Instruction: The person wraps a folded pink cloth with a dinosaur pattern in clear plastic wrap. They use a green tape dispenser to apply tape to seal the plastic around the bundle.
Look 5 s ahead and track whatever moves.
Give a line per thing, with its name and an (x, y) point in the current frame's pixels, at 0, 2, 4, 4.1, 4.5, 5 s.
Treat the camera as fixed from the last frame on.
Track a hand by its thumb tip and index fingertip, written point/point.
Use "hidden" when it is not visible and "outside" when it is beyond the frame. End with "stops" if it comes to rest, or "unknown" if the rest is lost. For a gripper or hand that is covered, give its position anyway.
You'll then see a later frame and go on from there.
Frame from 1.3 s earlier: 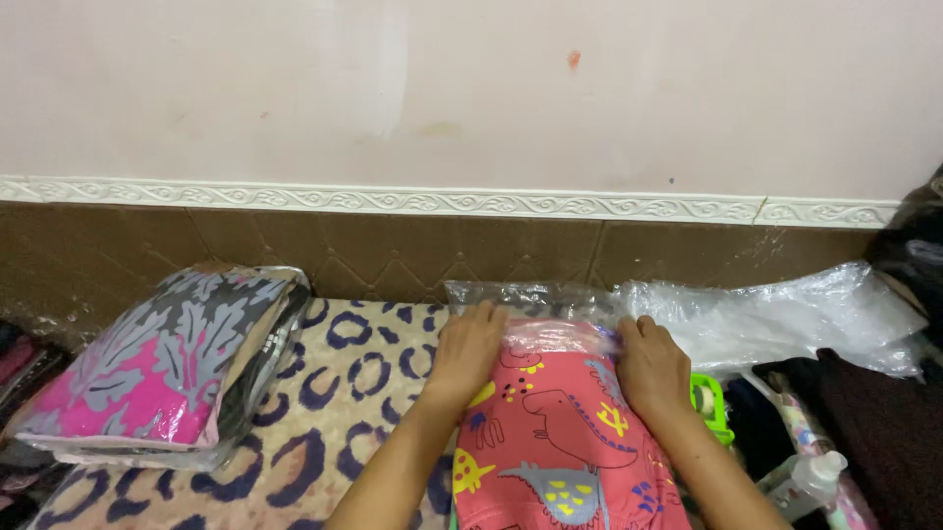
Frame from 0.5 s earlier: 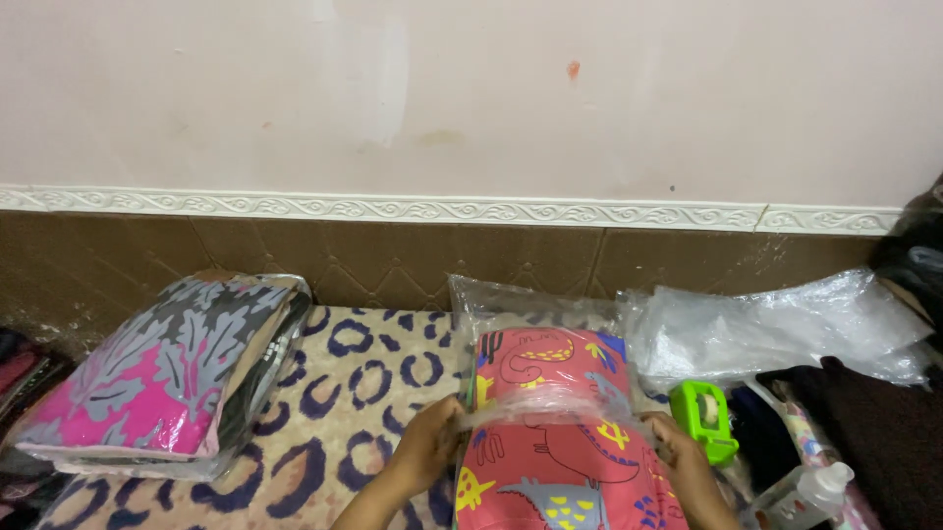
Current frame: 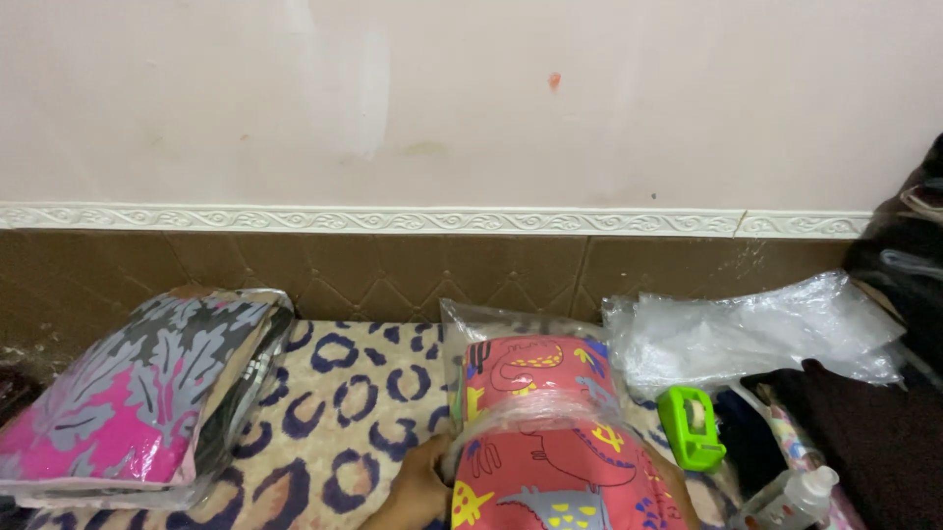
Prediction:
folded pink dinosaur-print cloth bundle: (545, 449) (552, 455) hidden (550, 432) (539, 356) (539, 354)
clear plastic bag: (530, 374) (535, 408) hidden (550, 449) (540, 368) (541, 366)
left hand: (474, 482)/(467, 454) outside/(443, 506) unknown
right hand: (644, 516)/(634, 490) (664, 522)/(656, 497) unknown

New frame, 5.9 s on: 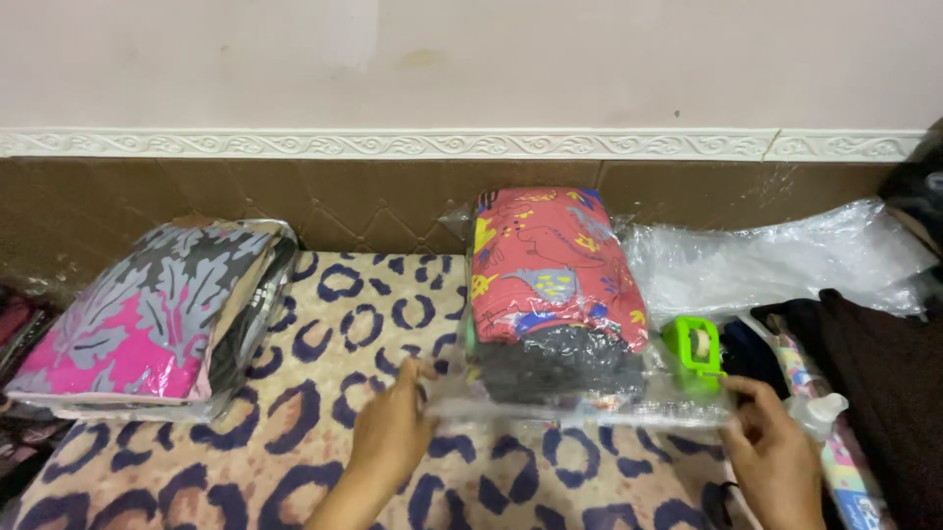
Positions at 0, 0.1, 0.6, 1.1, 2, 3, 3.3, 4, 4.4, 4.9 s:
clear plastic bag: (553, 309) (552, 317) (557, 324) (547, 303) (546, 295) (545, 290) stops
left hand: (426, 420)/(428, 379) (414, 457)/(421, 409) (549, 474)/(566, 441) (513, 414)/(529, 414) (508, 397)/(518, 400) (541, 379)/(546, 395) (525, 377)/(528, 354) (539, 399)/(540, 393) (543, 366)/(532, 391) (496, 377)/(496, 361)
right hand: (725, 435)/(722, 385) (726, 469)/(728, 413) (624, 471)/(592, 430) (616, 435)/(575, 402) (616, 381)/(593, 385) (558, 399)/(556, 352) (568, 380)/(575, 384) (622, 398)/(618, 389) (588, 390)/(590, 356) (573, 379)/(566, 360)

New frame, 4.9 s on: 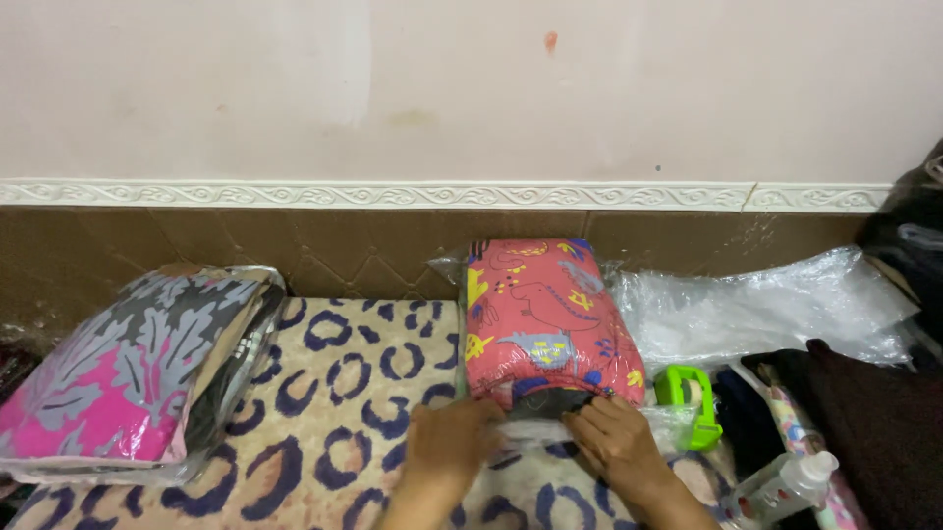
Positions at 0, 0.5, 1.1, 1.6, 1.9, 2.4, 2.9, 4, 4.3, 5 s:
left hand: (493, 436)/(492, 418) (541, 423)/(547, 413) (533, 438)/(535, 436) (535, 421)/(529, 436) (532, 423)/(529, 417) (544, 459)/(538, 403) (532, 439)/(536, 437) (527, 422)/(526, 409) (472, 417)/(491, 405) (534, 423)/(534, 416)
right hand: (572, 437)/(563, 417) (572, 436)/(560, 421) (604, 449)/(602, 439) (552, 459)/(545, 435) (565, 438)/(563, 426) (566, 442)/(575, 438) (594, 451)/(590, 442) (554, 430)/(550, 415) (556, 434)/(555, 428) (560, 433)/(548, 423)

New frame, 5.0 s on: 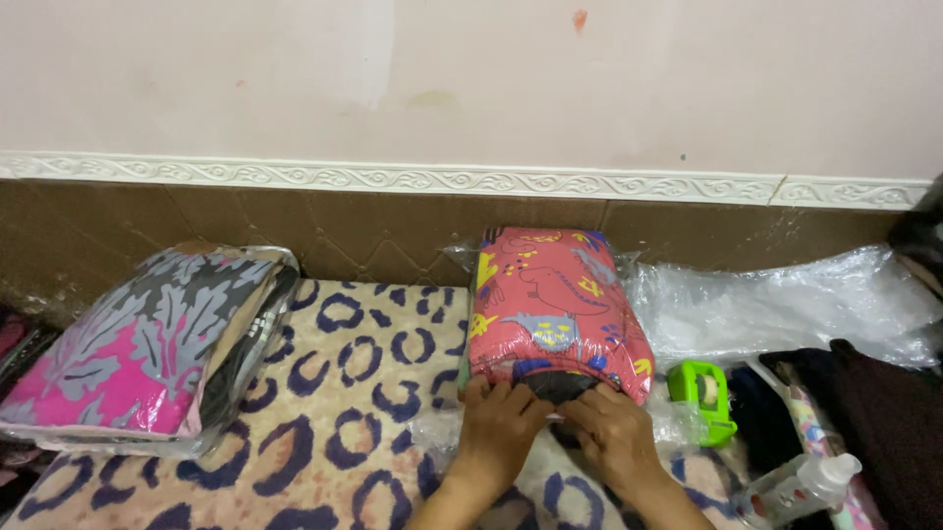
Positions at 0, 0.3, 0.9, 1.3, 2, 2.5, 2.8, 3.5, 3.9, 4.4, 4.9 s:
green tape dispenser: (701, 400) (701, 400) (701, 400) (701, 400) (701, 400) (694, 381) (685, 374) stops
left hand: (546, 412)/(546, 405) (548, 411)/(543, 409) (537, 406)/(543, 385) (541, 403)/(540, 381) (551, 392)/(546, 388) (547, 387)/(541, 389) stops
right hand: (572, 423)/(561, 413) (564, 418)/(562, 414) (570, 415)/(573, 407) (566, 405)/(580, 409) (617, 401)/(624, 400) (693, 413)/(733, 367) (677, 406)/(730, 367) (708, 398)/(715, 401) (710, 399)/(715, 405) (717, 399)/(701, 410) (704, 415)/(703, 428)

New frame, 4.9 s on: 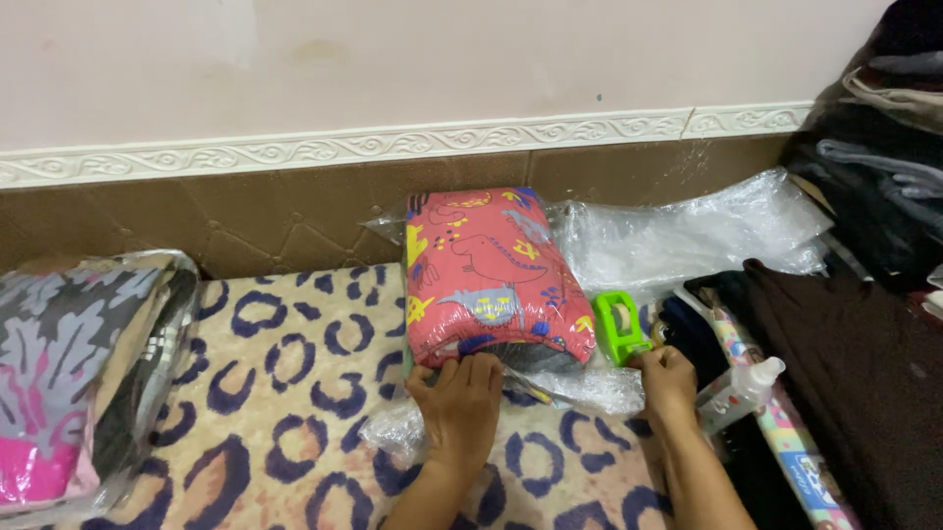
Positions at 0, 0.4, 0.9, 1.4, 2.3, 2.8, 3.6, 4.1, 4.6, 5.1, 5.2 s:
strip of clear tape: (637, 344) (637, 347) (644, 372) (596, 394) (504, 378) (501, 373) (514, 369) (503, 380) (501, 369) stops
right hand: (645, 357)/(645, 369) (647, 352)/(650, 368) (668, 353)/(667, 347) (612, 395)/(616, 384) (516, 389)/(514, 384) (510, 381)/(507, 376) (519, 371)/(531, 355) (515, 385)/(516, 384) (516, 372)/(518, 374) (510, 366)/(518, 372) (508, 361)/(519, 368)

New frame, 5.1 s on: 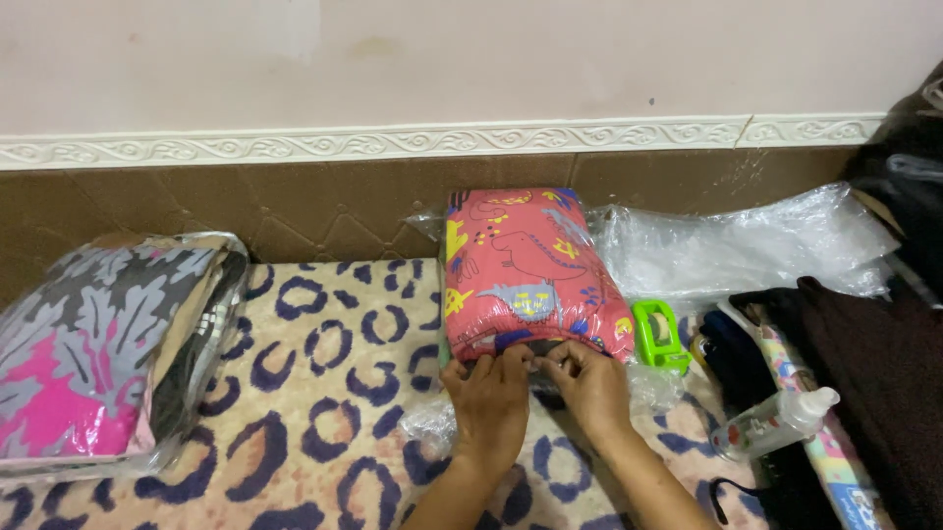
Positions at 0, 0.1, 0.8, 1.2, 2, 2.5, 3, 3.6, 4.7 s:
folded pink dinosaur-print cloth bundle: (530, 275) (529, 275) (529, 272) (535, 279) (532, 285) (531, 328) stops
clear plastic bag: (532, 294) (530, 294) (532, 292) (536, 299) (532, 305) (531, 347) stops
left hand: (523, 366)/(525, 353) (523, 364)/(522, 352) (528, 367)/(525, 350) (494, 376)/(487, 368) (443, 386)/(447, 401) (421, 427)/(409, 433) (505, 259)/(455, 232) (503, 260)/(453, 239) (482, 271)/(442, 269)
right hand: (544, 364)/(551, 370) (542, 359)/(552, 367) (540, 398)/(539, 350) (547, 402)/(551, 353) (620, 377)/(610, 384) (644, 447)/(638, 453) (555, 246)/(572, 219) (554, 252)/(568, 223) (557, 254)/(574, 226)

